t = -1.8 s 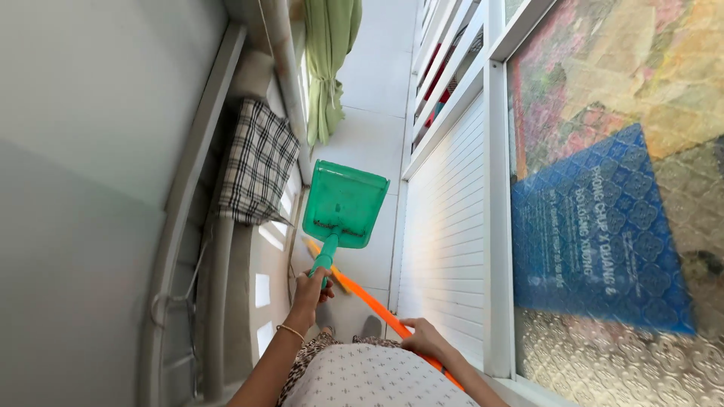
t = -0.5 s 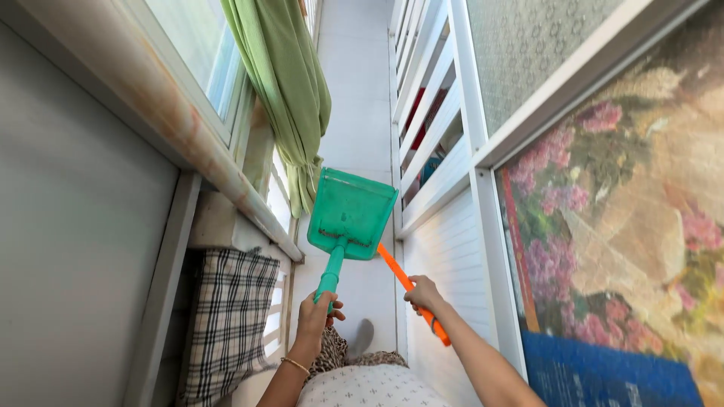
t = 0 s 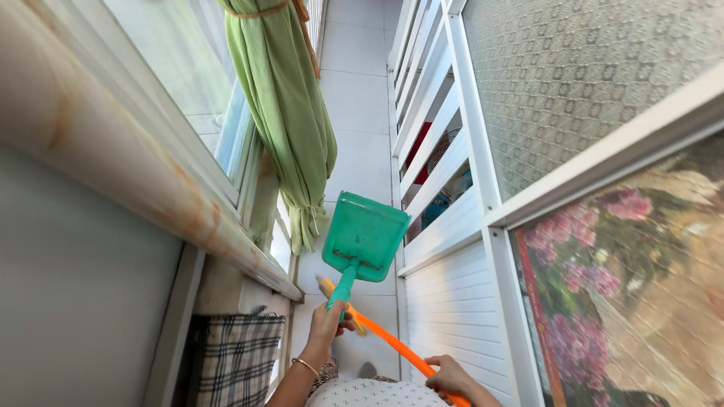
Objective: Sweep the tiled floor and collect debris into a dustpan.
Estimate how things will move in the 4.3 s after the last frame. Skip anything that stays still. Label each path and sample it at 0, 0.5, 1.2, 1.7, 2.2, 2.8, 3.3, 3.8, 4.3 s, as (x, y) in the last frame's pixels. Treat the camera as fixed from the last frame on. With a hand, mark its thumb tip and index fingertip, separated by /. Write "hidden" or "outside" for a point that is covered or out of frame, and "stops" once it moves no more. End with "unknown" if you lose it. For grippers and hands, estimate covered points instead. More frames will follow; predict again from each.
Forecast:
green plastic dustpan: (362, 243) (354, 214) (348, 221) (348, 230) (361, 187) (355, 151) (358, 143) (360, 125) (354, 142)
orange-handled broom: (385, 335) (403, 273) (406, 271) (407, 199) (406, 221) (409, 172) (403, 112) (397, 68) (371, 61)
left hand: (344, 306)/(346, 311) (332, 275)/(335, 279) (324, 279)/(326, 282) (335, 295)/(338, 301) (349, 244)/(351, 251) (345, 202)/(345, 209) (354, 188)/(356, 195) (363, 166)/(362, 172) (360, 183)/(352, 192)
right hand: (429, 381)/(425, 356) (412, 304)/(414, 283) (420, 298)/(421, 280) (419, 233)/(422, 218) (412, 248)/(415, 239) (422, 217)/(424, 208) (411, 148)/(412, 144) (408, 102)/(411, 96) (380, 84)/(382, 82)

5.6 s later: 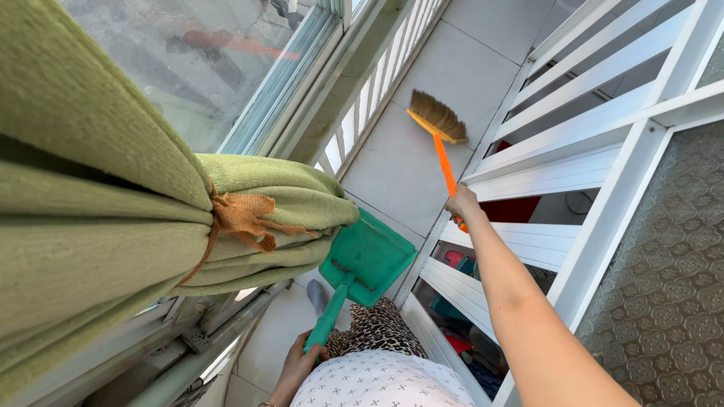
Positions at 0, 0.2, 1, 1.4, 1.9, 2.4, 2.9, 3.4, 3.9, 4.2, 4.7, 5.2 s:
green plastic dustpan: (363, 265) (353, 270) (312, 316) (302, 334) (285, 373) (265, 392) (256, 395) (247, 398) (248, 396) (250, 399) (270, 406) (341, 344)
orange-handled broom: (443, 161) (421, 181) (400, 237) (361, 290) (354, 351) outside outside outside outside outside outside outside
left hand: (321, 347)/(314, 331) (307, 353)/(301, 338) (256, 390)/(257, 368) outside/(241, 390) outside outside outside outside outside outside outside (287, 392)/(292, 378)
right hand: (451, 203)/(453, 196) (435, 234)/(437, 214) (403, 292)/(412, 270) (389, 369)/(388, 337) outside/(371, 379) outside outside outside outside outside outside outside

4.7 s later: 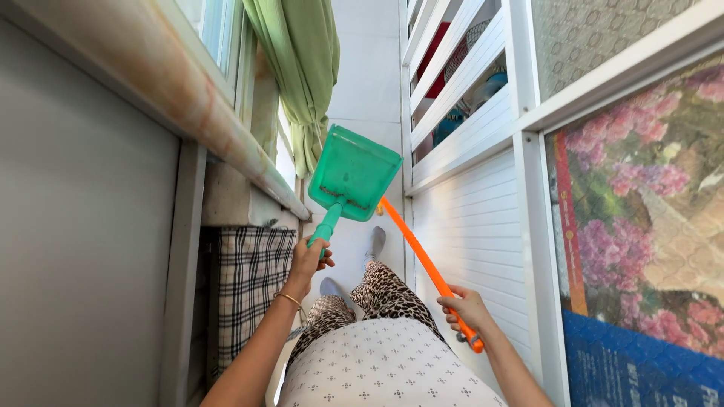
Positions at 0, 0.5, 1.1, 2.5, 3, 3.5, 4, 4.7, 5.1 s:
green plastic dustpan: (352, 180) (379, 97) (391, 40) outside outside outside outside outside outside
orange-handled broom: (415, 246) (432, 159) (431, 103) (429, 33) outside outside outside outside outside
left hand: (325, 242)/(326, 242) (358, 153)/(356, 158) (379, 84)/(378, 95) outside outside outside outside outside outside
right hand: (440, 300)/(440, 286) (452, 194)/(445, 197) (446, 140)/(445, 147) (440, 56)/(439, 61) outside outside outside outside outside

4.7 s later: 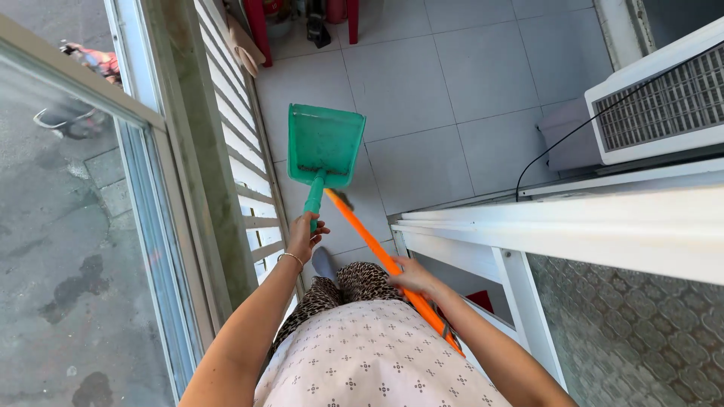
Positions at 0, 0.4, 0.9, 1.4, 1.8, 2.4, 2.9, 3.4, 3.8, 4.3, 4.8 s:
green plastic dustpan: (324, 153) (322, 138) (324, 105) (321, 70) (308, 57) (355, 11) outside outside outside outside outside
orange-handled broom: (376, 246) (376, 235) (373, 185) (348, 172) (403, 86) (438, 62) (418, 22) outside outside (516, 10) (481, 9)
left hand: (315, 216)/(318, 218) (316, 198)/(320, 201) (309, 167)/(312, 172) (295, 132)/(298, 138) (285, 118)/(288, 124) (324, 62)/(325, 70) outside outside outside outside outside
right hand: (391, 281)/(388, 260) (403, 268)/(400, 253) (376, 212)/(374, 195) (369, 202)/(365, 190) (412, 123)/(411, 109) (456, 94)/(454, 90) (429, 37)/(429, 38) outside (480, 4)/(479, 6) (489, 41)/(507, 42) (472, 14)/(474, 18)

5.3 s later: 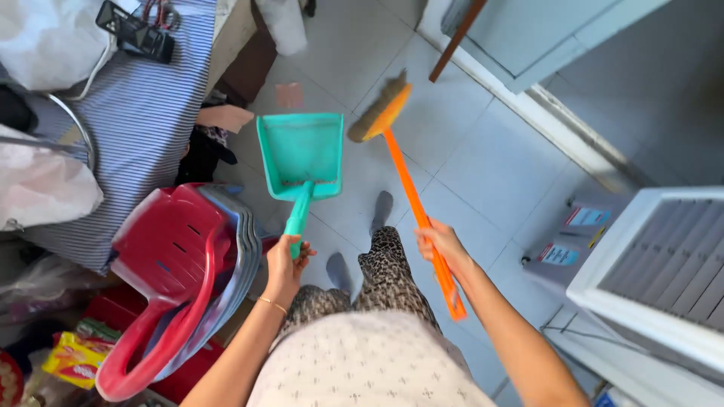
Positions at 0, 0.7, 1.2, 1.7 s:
green plastic dustpan: (302, 164) (267, 146) (248, 113) (277, 76)
orange-handled broom: (406, 181) (405, 125) (354, 159) (388, 44)
small pink scrap: (290, 96) (290, 96) (290, 96) (359, 1)
left hand: (295, 238)/(300, 241) (285, 221)/(289, 224) (253, 205)/(260, 207) (260, 155)/(267, 159)
right hand: (418, 230)/(420, 228) (432, 158)/(429, 143) (377, 174)/(365, 161) (405, 82)/(404, 70)

